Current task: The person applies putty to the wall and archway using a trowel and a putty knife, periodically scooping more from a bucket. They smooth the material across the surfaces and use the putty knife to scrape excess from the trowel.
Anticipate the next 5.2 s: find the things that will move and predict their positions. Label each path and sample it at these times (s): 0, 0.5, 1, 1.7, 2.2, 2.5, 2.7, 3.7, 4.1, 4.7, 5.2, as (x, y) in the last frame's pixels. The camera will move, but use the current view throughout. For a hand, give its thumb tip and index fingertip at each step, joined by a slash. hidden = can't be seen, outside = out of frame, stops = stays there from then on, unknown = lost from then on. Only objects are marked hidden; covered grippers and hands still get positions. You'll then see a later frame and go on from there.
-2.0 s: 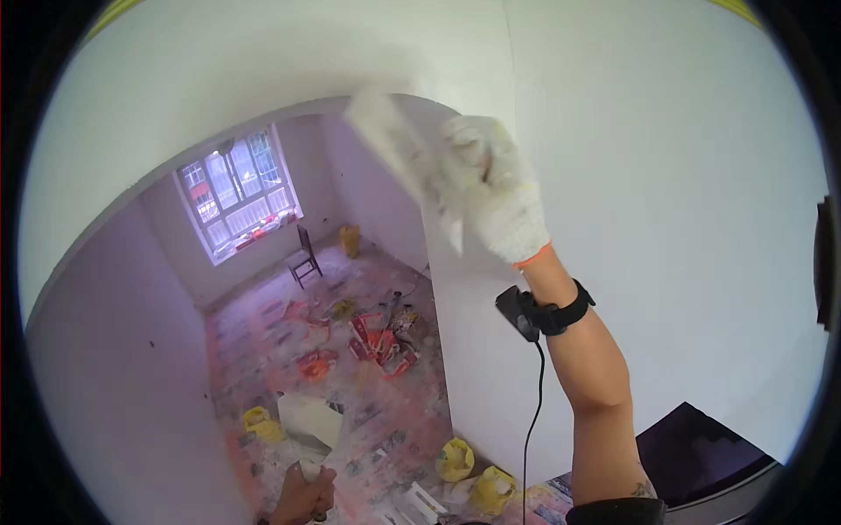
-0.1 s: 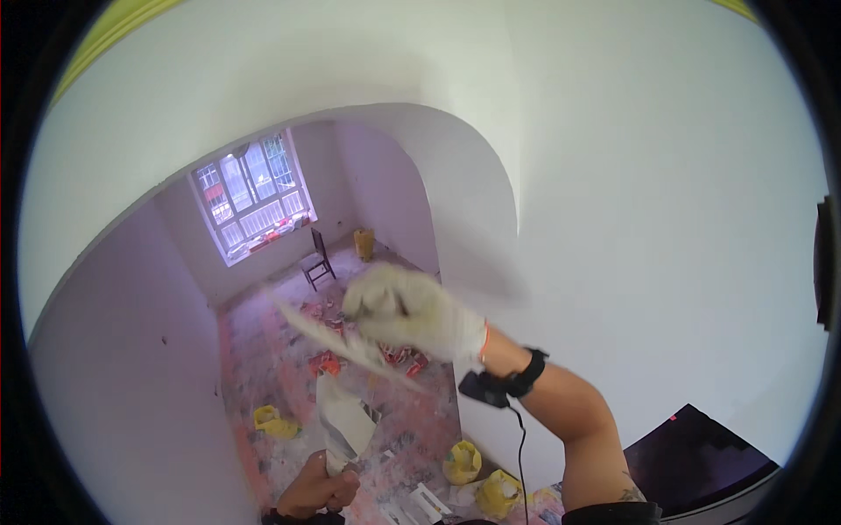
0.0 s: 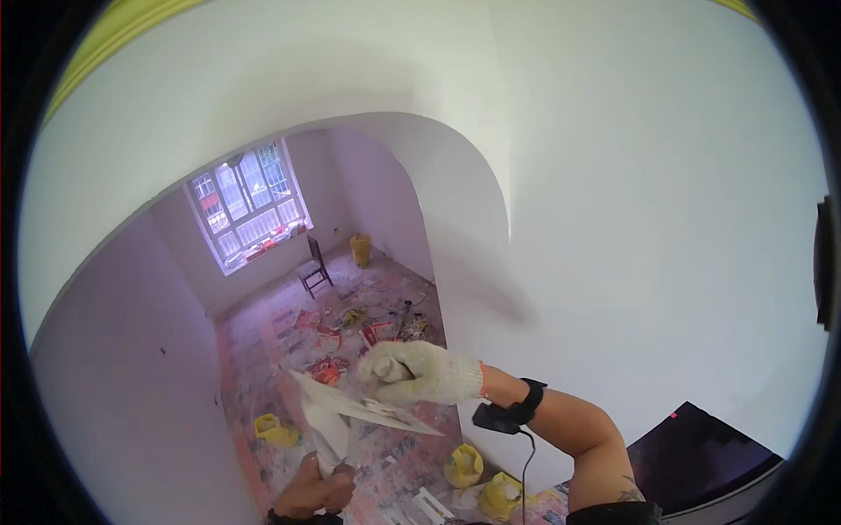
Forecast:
rectangular metal trowel: (365, 408) (519, 135) (507, 190) (511, 184) (510, 162) (508, 284) (505, 311) (499, 285) (502, 266) (503, 278) (387, 421)
wide putty knife: (326, 429) (309, 419) (306, 421) (324, 420) (328, 424) (332, 425) (343, 424) (333, 436) (334, 436) (338, 434) (354, 434)
left hand: (348, 474)/(341, 472) (327, 462)/(320, 480) (324, 461)/(320, 482) (338, 459)/(331, 480) (346, 466)/(337, 476) (345, 468)/(337, 477) (353, 469)/(342, 475) (348, 478)/(336, 480) (348, 475)/(336, 479) (348, 476)/(341, 482) (366, 483)/(356, 489)
right hand: (387, 389)/(374, 371) (539, 118)/(542, 124) (522, 175)/(533, 179) (522, 163)/(529, 162) (522, 149)/(530, 147) (526, 278)/(535, 278) (522, 304)/(531, 303) (513, 284)/(524, 280) (515, 277)/(525, 273) (516, 280)/(526, 275) (407, 404)/(407, 402)

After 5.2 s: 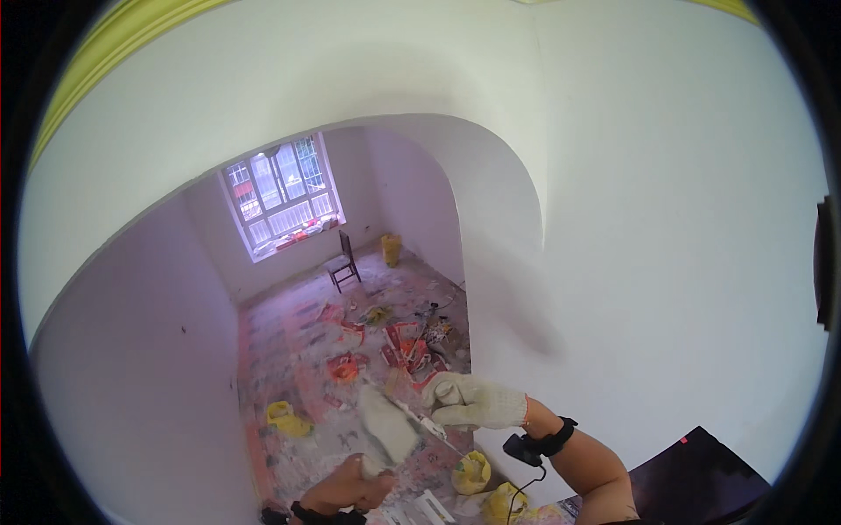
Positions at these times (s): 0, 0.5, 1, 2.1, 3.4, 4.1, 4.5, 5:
rectangular metal trowel: (423, 421) (504, 167) (152, 290) (257, 513) outside hidden hidden (41, 303)
wide putty knife: (386, 432) (315, 451) (270, 495) (238, 510) outside hidden hidden hidden
left hand: (393, 480)/(382, 485) (327, 494)/(322, 511) outside outside outside unknown
right hand: (444, 406)/(444, 404) (513, 157)/(522, 166) (162, 289)/(182, 274) (215, 477)/(214, 480) outside unknown

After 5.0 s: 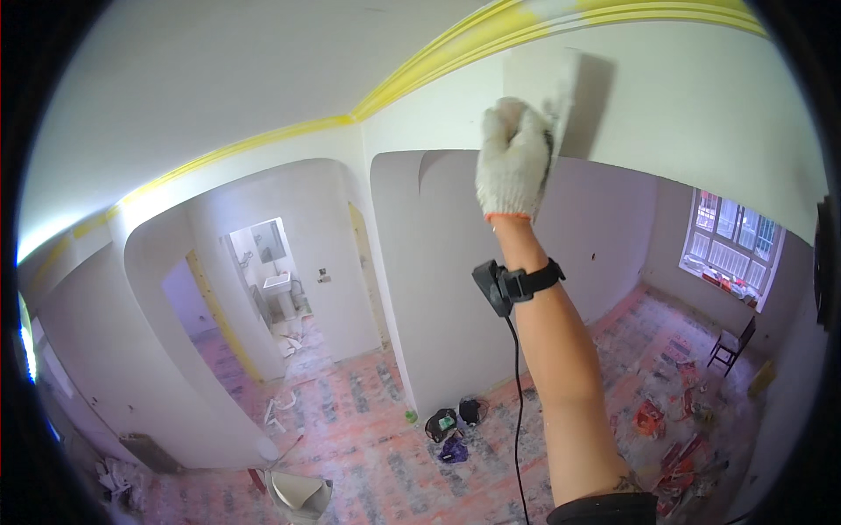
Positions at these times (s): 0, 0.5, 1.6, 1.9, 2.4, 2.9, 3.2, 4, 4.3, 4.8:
rectangular metal trowel: (557, 121) (523, 133) (716, 231) (595, 333) (458, 465) (499, 163) (550, 158) (537, 442) (470, 479) (450, 408)
wide putty knife: (300, 497) (308, 499) (325, 482) (386, 473) (420, 466) (342, 474) (337, 471) (447, 418) (457, 447) (347, 476)
left hand: outside outside (335, 511)/(325, 518) (378, 506)/(366, 507) (417, 512)/(408, 506) (361, 507)/outside (357, 506)/outside (430, 450)/(427, 440) (416, 447)/(431, 432) (347, 509)/(335, 501)
right hand: (486, 113)/(496, 113) (472, 140)/(480, 152) (637, 198)/(642, 196) (575, 383)/(589, 369) (484, 446)/(480, 443) (447, 188)/(449, 196) (497, 173)/(501, 174) (545, 435)/(538, 430) (512, 465)/(503, 453) (431, 402)/(414, 401)

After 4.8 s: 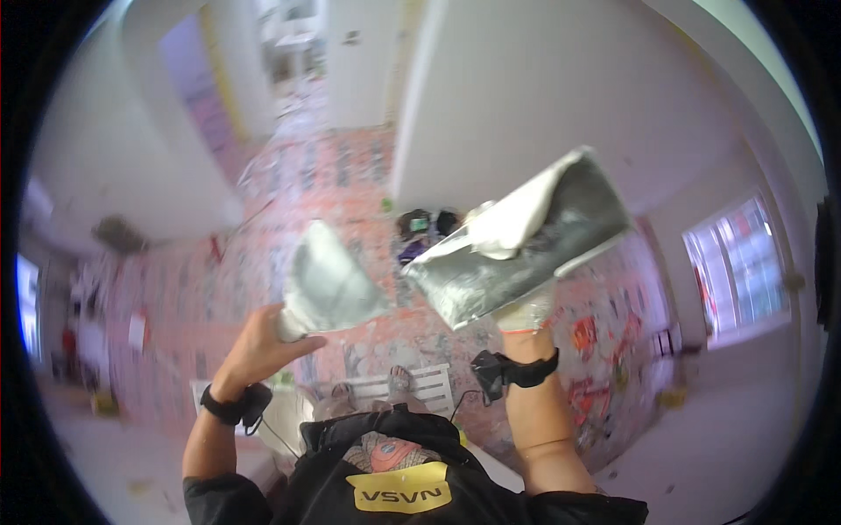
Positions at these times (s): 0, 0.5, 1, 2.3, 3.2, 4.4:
rectangular metal trowel: (519, 240) (339, 306) (385, 332) (387, 340) (405, 310) (601, 340)
wide putty knife: (326, 286) (277, 368) (298, 434) (289, 417) (363, 302) (349, 243)
left hand: (316, 339)/(301, 321) (285, 408)/(272, 391) (308, 453)/(303, 455) (296, 435)/(293, 441) (309, 308)/(323, 281) (329, 261)/(334, 255)
right hand: (498, 222)/(470, 209) (342, 303)/(343, 296) (390, 326)/(390, 320) (390, 331)/(390, 329) (427, 302)/(408, 310) (639, 325)/(628, 300)

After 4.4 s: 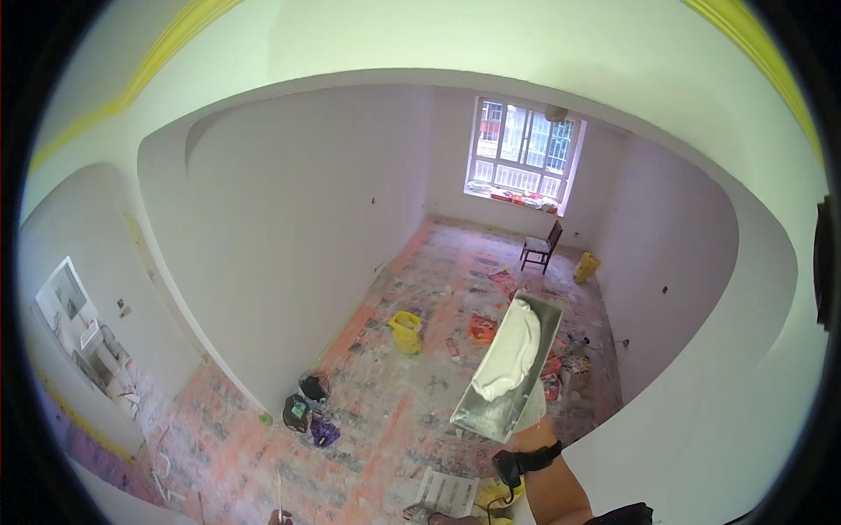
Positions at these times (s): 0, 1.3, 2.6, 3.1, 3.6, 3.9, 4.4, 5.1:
rectangular metal trowel: (507, 367) (571, 355) (575, 134) (281, 102) (297, 107) (423, 113) (707, 223) (555, 295)
wide putty knife: (280, 496) (271, 517) (270, 472) hidden hidden hidden (256, 417) (433, 378)
left hand: (288, 522)/(284, 515) outside (289, 500)/(287, 494) outside outside outside (265, 460)/(264, 453) (432, 423)/(423, 420)
right hand: (518, 327)/(490, 321) (616, 358)/(591, 346) (543, 167)/(555, 166) (280, 127)/(294, 120) (286, 145)/(290, 130) (396, 159)/(405, 136) (654, 227)/(672, 213) (565, 297)/(558, 278)

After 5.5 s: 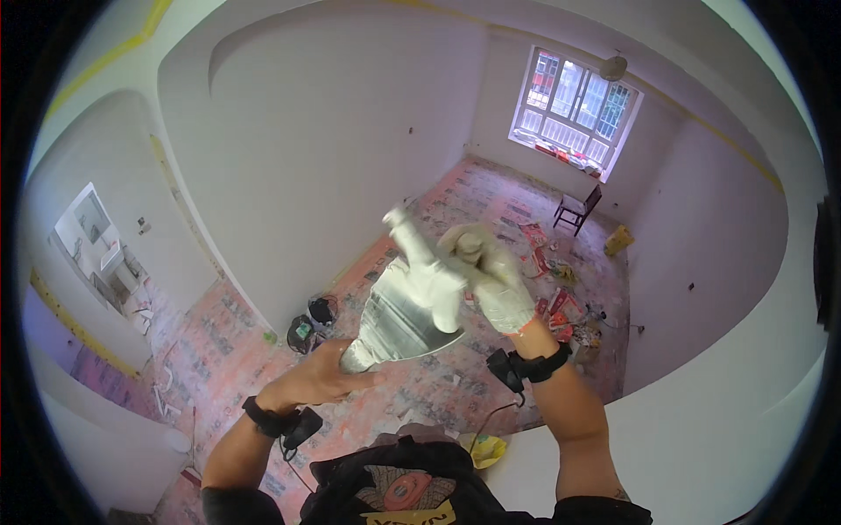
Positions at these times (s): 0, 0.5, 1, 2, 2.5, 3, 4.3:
rectangular metal trowel: (428, 266) (495, 255) (771, 157) (262, 13) outside (814, 220) (523, 319)
wide putty knife: (401, 319) (339, 287) (268, 251) (226, 479) (218, 416) (313, 277) (474, 278)
left hand: (385, 378)/(375, 368) (343, 352)/(330, 350) (287, 297)/(275, 318) (263, 487)/(278, 509) (254, 437)/(260, 461) (318, 328)/(304, 345) (415, 256)/(440, 239)
right hand: (447, 264)/(444, 248) (513, 257)/(514, 253) (743, 172)/(747, 186) (253, 44)/(269, 32) (368, 30)/(377, 10) (760, 191)/(781, 183) (561, 301)/(551, 284)

